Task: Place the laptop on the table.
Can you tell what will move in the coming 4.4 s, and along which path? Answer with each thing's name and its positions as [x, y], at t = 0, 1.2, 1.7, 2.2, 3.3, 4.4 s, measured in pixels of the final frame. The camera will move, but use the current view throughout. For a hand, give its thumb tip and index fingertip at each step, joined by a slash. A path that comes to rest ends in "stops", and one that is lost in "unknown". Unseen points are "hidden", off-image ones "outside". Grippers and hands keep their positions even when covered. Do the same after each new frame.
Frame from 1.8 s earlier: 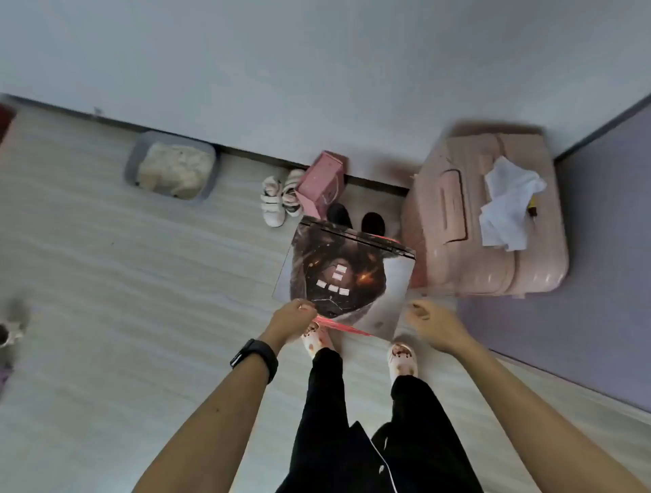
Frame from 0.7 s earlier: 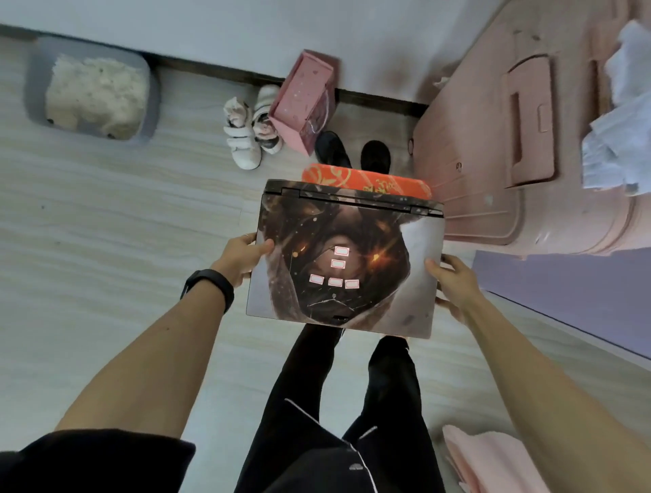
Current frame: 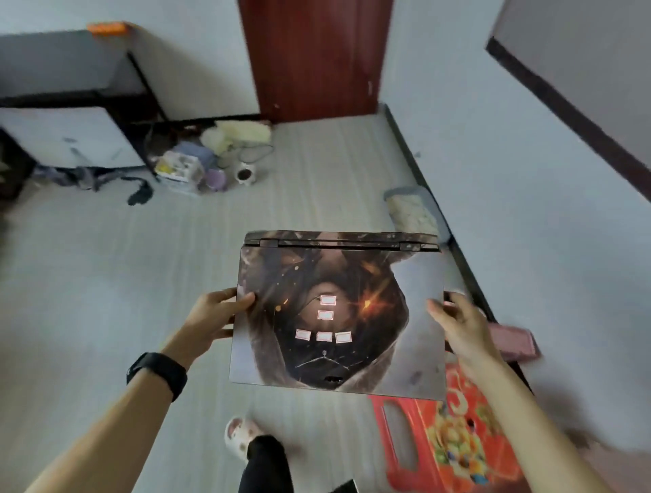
laptop with printed lid: [339, 313] [6, 112] outside outside [2, 97] [16, 83]
left hand: [256, 296]/[257, 299] outside outside outside outside outside
right hand: [426, 304]/[429, 303] [37, 57]/[43, 59] outside outside [4, 63]/[18, 70] outside/[11, 60]

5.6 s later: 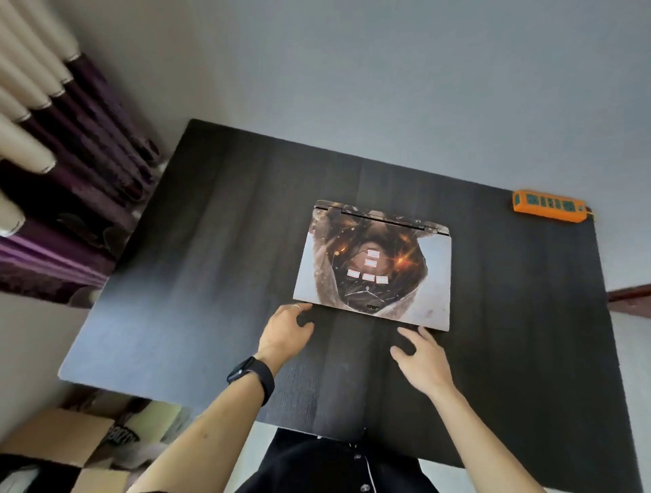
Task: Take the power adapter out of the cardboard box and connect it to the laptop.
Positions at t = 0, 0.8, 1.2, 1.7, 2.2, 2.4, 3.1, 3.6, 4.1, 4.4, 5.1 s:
left hand: [309, 322]/[310, 302] outside outside outside outside outside outside outside outside outside outside
right hand: [393, 345]/[398, 326] outside outside outside outside outside outside outside outside outside outside

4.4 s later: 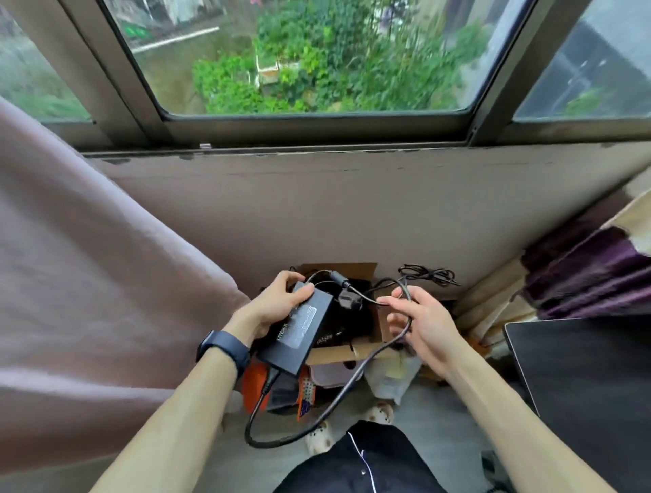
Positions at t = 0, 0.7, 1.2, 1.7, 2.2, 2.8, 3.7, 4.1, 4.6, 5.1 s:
black power adapter with cables: [297, 328] [396, 301] outside outside hidden outside outside outside outside outside
left hand: [315, 284]/[305, 284] [416, 265]/[424, 269] outside outside unknown
right hand: [387, 299]/[393, 293] [542, 296]/[552, 293] outside unknown

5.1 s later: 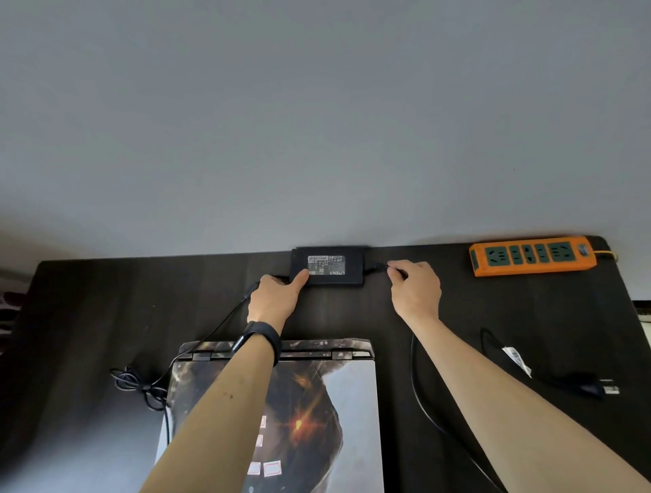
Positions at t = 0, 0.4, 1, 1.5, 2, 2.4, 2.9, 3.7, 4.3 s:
black power adapter with cables: [328, 266] [329, 263] [309, 281] [281, 312] [283, 303] [311, 276] [322, 267] [316, 267] [322, 266]
left hand: [306, 269]/[284, 285] [305, 273]/[288, 284] outside outside [150, 421]/[148, 410] [160, 345]/[162, 346] [154, 301]/[156, 304] [298, 316]/[304, 312] [299, 320]/[300, 320]
right hand: [395, 267]/[391, 261] [393, 264]/[392, 254] outside outside outside [316, 361]/[312, 351] [301, 319]/[304, 317] [309, 324]/[313, 317] [309, 389]/[336, 336]

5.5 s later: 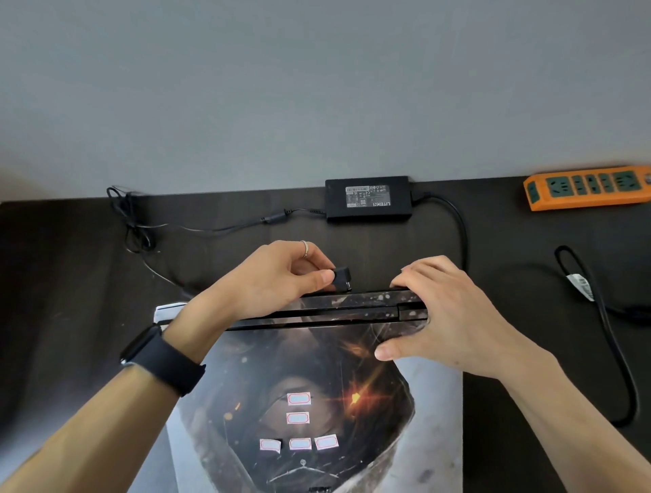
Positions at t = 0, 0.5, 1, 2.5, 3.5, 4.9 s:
laptop with printed lid: [315, 401] [315, 402] [315, 402] [309, 395] [285, 479] hidden
black power adapter with cables: [368, 198] [369, 199] [370, 197] [368, 198] [362, 205] [451, 198]
left hand: [332, 274]/[332, 275] [335, 276]/[345, 271] [349, 343]/[356, 259] [215, 263]/[193, 258] [284, 324]/[281, 293] [619, 294]/[587, 252]
right hand: [379, 357]/[389, 302] [376, 352]/[389, 302] [375, 350]/[389, 299] [368, 329]/[378, 268] [381, 366]/[393, 321] outside

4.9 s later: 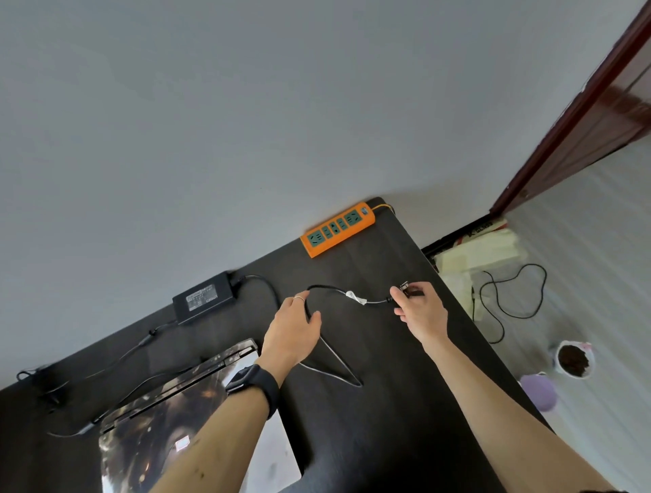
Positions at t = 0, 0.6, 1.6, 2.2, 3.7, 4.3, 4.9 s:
black power adapter with cables: [203, 298] [197, 303] [204, 293] [216, 281] [208, 281] hidden hidden
left hand: [316, 309]/[306, 287] [387, 305]/[386, 264] [390, 233]/[388, 223] [301, 233]/[305, 228] [309, 234]/[313, 228] stops
right hand: [393, 289]/[404, 291] [416, 255]/[415, 259] [399, 206]/[395, 208] [328, 257]/[336, 229] [330, 262]/[338, 235] stops

